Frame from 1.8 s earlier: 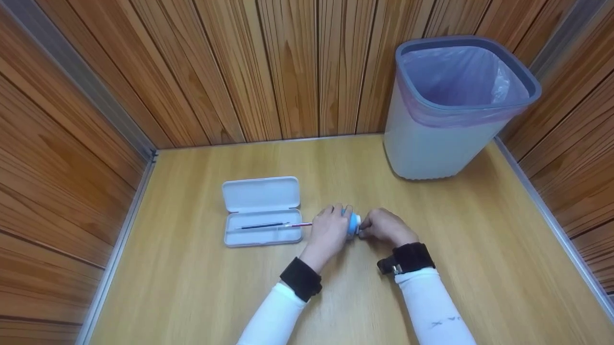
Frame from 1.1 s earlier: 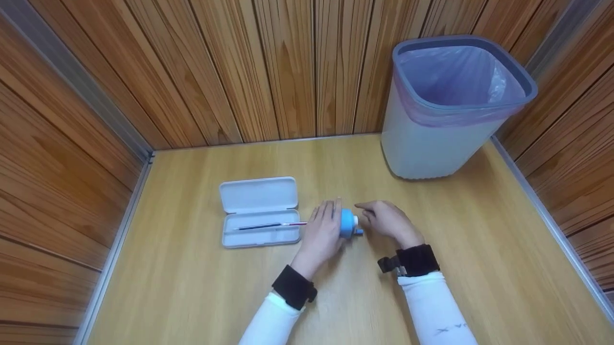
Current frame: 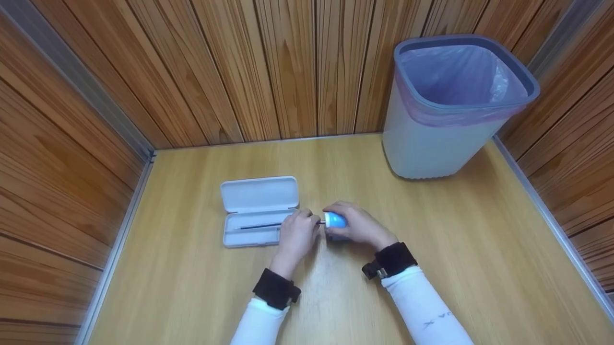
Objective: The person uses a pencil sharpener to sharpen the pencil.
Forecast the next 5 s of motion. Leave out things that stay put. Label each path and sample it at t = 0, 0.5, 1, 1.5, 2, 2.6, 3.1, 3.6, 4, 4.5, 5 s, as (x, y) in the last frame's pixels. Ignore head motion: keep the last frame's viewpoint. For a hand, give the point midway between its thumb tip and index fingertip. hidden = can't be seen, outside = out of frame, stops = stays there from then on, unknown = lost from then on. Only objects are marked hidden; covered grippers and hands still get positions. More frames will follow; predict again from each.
red and black striped pencil: (311, 223) (311, 223) (310, 223) (308, 223) (306, 224) (305, 224) (304, 225) (303, 225) (302, 225) (301, 225) (271, 225)
left hand: (323, 223) (323, 222) (321, 222) (320, 222) (318, 223) (317, 225) (317, 226) (316, 227) (315, 227) (314, 227) (278, 225)

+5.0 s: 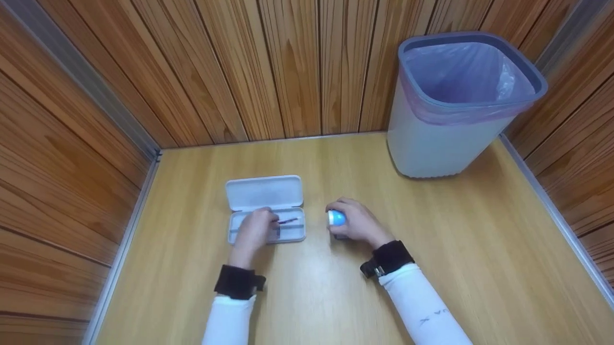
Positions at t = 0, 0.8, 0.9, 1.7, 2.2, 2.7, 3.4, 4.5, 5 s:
blue pencil sharpener: (340, 220) (340, 221) (340, 221) (340, 219) (341, 219) (346, 222) (352, 221) (351, 228) (352, 228)
left hand: (282, 223) (268, 219) (268, 220) (310, 220) (337, 227) (345, 220) (359, 221) (354, 229) (353, 229)
right hand: (330, 220) (332, 221) (332, 221) (331, 217) (337, 213) (352, 209) (369, 211) (361, 234) (360, 235)

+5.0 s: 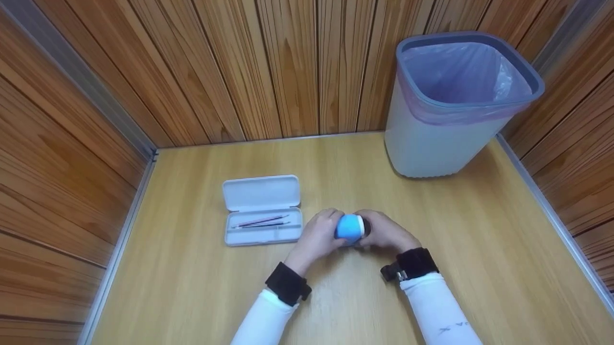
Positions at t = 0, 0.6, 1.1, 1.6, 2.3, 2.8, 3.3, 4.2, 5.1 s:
clear plastic shavings drawer: hidden hidden (360, 235) (362, 233) (367, 230) (381, 217) (388, 176) (454, 74) (449, 88)
right hand: (358, 235) (359, 233) (358, 233) (362, 231) (371, 231) (391, 217) (400, 180) (464, 76) (455, 77)

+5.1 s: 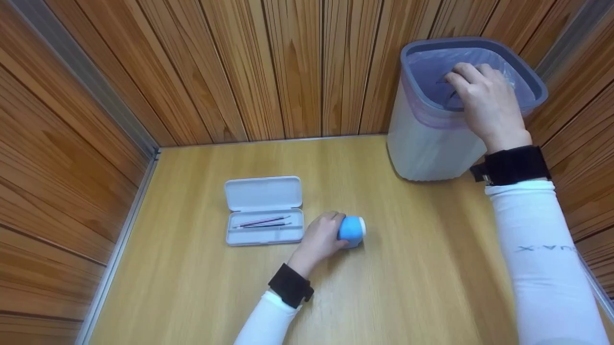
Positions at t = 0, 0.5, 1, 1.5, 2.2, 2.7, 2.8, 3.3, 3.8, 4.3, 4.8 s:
clear plastic shavings drawer: (453, 92) (450, 89) (454, 88) (458, 85) (397, 176) (383, 217) (379, 224) (369, 230) (364, 231) (360, 234) hidden
right hand: (460, 82) (455, 87) (459, 86) (462, 89) (409, 179) (394, 218) (390, 222) (379, 231) (369, 231) (361, 232) (355, 234)

